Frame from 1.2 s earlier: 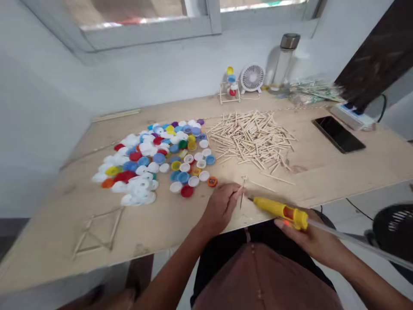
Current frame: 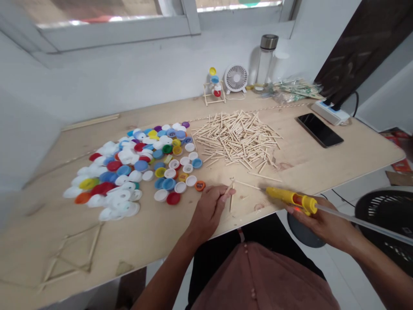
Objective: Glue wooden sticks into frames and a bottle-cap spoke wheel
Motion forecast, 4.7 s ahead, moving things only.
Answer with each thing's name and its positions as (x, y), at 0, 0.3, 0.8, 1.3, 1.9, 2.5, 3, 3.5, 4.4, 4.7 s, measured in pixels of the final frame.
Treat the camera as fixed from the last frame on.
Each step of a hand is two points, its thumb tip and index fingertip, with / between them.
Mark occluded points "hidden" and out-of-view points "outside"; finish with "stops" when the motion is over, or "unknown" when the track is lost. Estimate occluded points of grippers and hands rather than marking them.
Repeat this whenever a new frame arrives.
yellow hot glue gun: (294, 199) (295, 200) (297, 201) (302, 181) (305, 164) (306, 168) stops
triangular wooden stick frame: (240, 190) (240, 190) (240, 190) (240, 190) (240, 190) (240, 190) (240, 190) (240, 190) (240, 200) (239, 200)
thin wooden stick: (228, 189) (228, 188) (229, 189) (229, 190) (227, 188) (250, 221) (248, 211) (246, 204) (243, 206) (243, 207)
left hand: (226, 197)/(235, 194) (226, 197)/(235, 194) (226, 197)/(235, 194) (226, 198)/(235, 194) (223, 198)/(231, 195) (245, 230)/(251, 236) (220, 212)/(228, 208) (222, 211)/(232, 207) (225, 219)/(233, 210) (225, 219)/(233, 210)

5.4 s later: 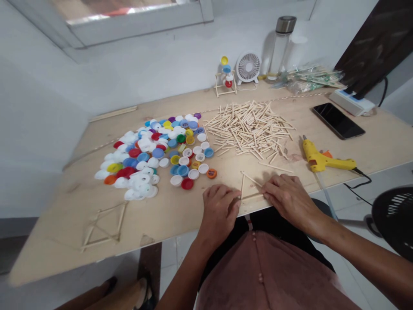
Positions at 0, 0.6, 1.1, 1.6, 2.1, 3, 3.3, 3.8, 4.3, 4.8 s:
left hand: (237, 202)/(243, 198) (240, 198)/(242, 199) (239, 198)/(241, 198) (239, 197)/(242, 198) (239, 197)/(242, 197) (239, 197)/(242, 198) (233, 205)/(240, 200) (238, 201)/(243, 205) (238, 202)/(243, 205) (258, 214)/(264, 199)
right hand: (266, 193)/(264, 196) (270, 192)/(265, 193) (277, 191)/(269, 189) (273, 191)/(270, 190) (273, 191)/(269, 190) (273, 191)/(267, 189) stops

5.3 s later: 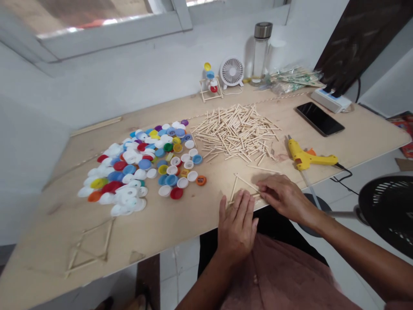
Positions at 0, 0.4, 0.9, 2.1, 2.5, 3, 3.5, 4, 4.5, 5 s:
triangular wooden stick frame: (242, 189) (242, 189) (243, 189) (244, 189) (243, 189) (241, 190) (242, 194) (243, 188) (203, 209) (156, 234)
left hand: (254, 218)/(256, 199) (255, 218)/(256, 199) (255, 218)/(255, 199) (255, 219)/(257, 200) (248, 215)/(253, 201) (241, 202)/(247, 195) (238, 194)/(243, 189) (253, 189)/(249, 194) (201, 198)/(206, 200) (149, 222)/(155, 222)
right hand: (262, 192)/(257, 189) (292, 173)/(290, 158) (275, 190)/(271, 189) (275, 188)/(267, 187) (276, 188)/(270, 182) (279, 189)/(273, 184) (277, 189)/(271, 184) (282, 190)/(279, 184) (277, 189)/(273, 184) (266, 188)/(261, 186)

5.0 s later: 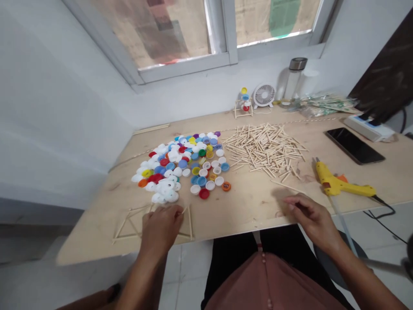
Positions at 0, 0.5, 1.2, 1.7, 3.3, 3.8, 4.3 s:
yellow hot glue gun: (335, 183) (335, 183) (335, 183) (335, 183) (327, 179) (337, 184) (337, 184)
triangular wooden stick frame: (183, 226) (201, 211) (203, 209) (197, 216) (185, 225) stops
orange bottle cap: (226, 186) (226, 186) (226, 186) (226, 186) (226, 186) (226, 186) (219, 172)
red bottle cap: (204, 194) (204, 194) (204, 194) (204, 194) (204, 194) (203, 193) (203, 180)
left hand: (180, 213)/(183, 215) (185, 212)/(186, 208) (202, 223)/(201, 225) (189, 228)/(192, 232) (172, 237)/(178, 232) (201, 212)/(206, 203) (205, 197)/(207, 189)
right hand: (289, 205)/(284, 203) (286, 180)/(280, 177) (248, 193)/(251, 194) (270, 192)/(272, 200) (331, 180)/(326, 171) (233, 204)/(229, 205) (220, 184)/(219, 186)

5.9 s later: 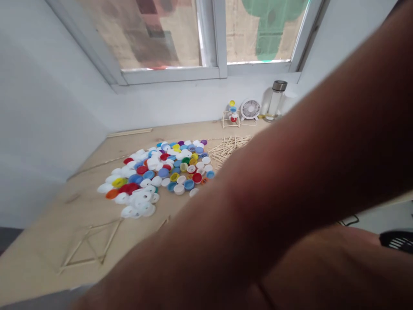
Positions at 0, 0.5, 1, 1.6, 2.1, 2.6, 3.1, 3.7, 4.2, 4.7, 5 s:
thin wooden stick: (272, 197) (272, 197) (272, 197) (272, 197) (272, 197) (268, 194) (233, 210) (223, 209) (225, 204) (229, 207) (231, 207)
thin wooden stick: hidden hidden hidden hidden hidden hidden hidden (236, 164) (239, 183) (240, 207) (242, 208)

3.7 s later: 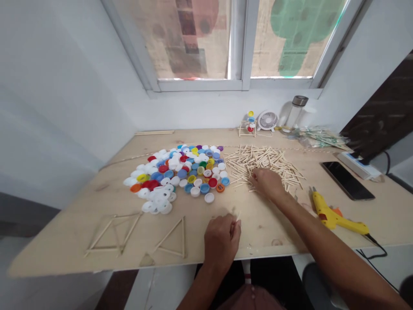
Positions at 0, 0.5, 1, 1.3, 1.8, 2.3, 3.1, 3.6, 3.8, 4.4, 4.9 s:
yellow hot glue gun: (331, 217) (331, 217) (331, 217) (331, 217) (331, 217) (331, 217) (331, 217) (331, 217) (327, 214) (332, 216) (284, 222)
thin wooden stick: (250, 175) (253, 194) (253, 219) (255, 220) (251, 220) (252, 220) (252, 220) (255, 224) stops
left hand: (235, 222)/(236, 230) (238, 219)/(238, 224) (238, 226)/(240, 226) (240, 226)/(242, 228) (240, 228)/(241, 228) (238, 226)/(241, 227) (237, 225)/(241, 223) stops
right hand: (252, 178)/(253, 180) (261, 201)/(261, 206) (260, 226)/(264, 232) (261, 228)/(264, 233) (260, 229)/(262, 230) (260, 227)/(262, 232) (260, 227)/(261, 230) (306, 221)/(301, 217) (344, 224)/(338, 211) (343, 225)/(336, 212) (281, 232)/(283, 235)

